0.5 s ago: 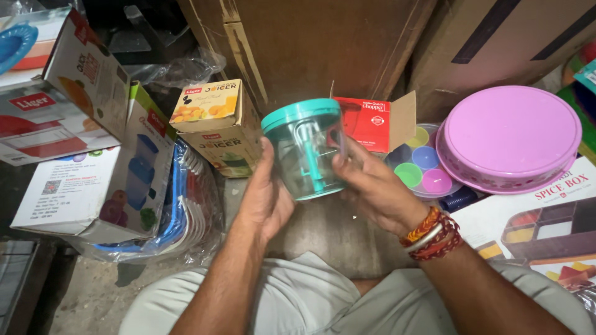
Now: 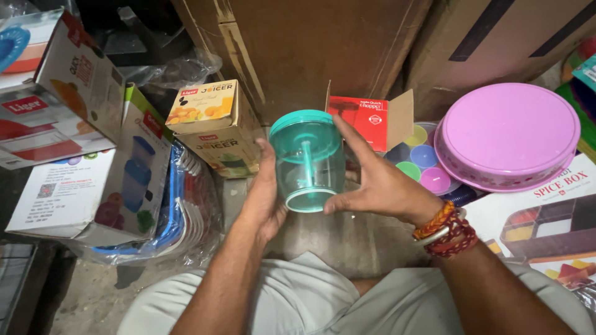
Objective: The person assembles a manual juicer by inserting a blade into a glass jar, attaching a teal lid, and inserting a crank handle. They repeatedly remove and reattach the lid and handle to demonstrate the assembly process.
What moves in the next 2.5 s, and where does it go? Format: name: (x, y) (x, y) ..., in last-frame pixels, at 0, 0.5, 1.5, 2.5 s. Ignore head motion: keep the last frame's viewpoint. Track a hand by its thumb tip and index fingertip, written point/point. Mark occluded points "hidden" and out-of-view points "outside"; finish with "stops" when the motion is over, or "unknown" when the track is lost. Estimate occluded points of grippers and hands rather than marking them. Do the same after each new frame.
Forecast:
clear chopper jar with teal lid: (308, 159) (311, 148) (306, 138) (313, 151)
left hand: (258, 140)/(301, 143) (263, 142)/(284, 132) (263, 138)/(277, 132) (263, 141)/(274, 120)
right hand: (326, 209)/(335, 114) (350, 143)/(338, 125) (348, 149)/(339, 135) (353, 139)/(342, 141)

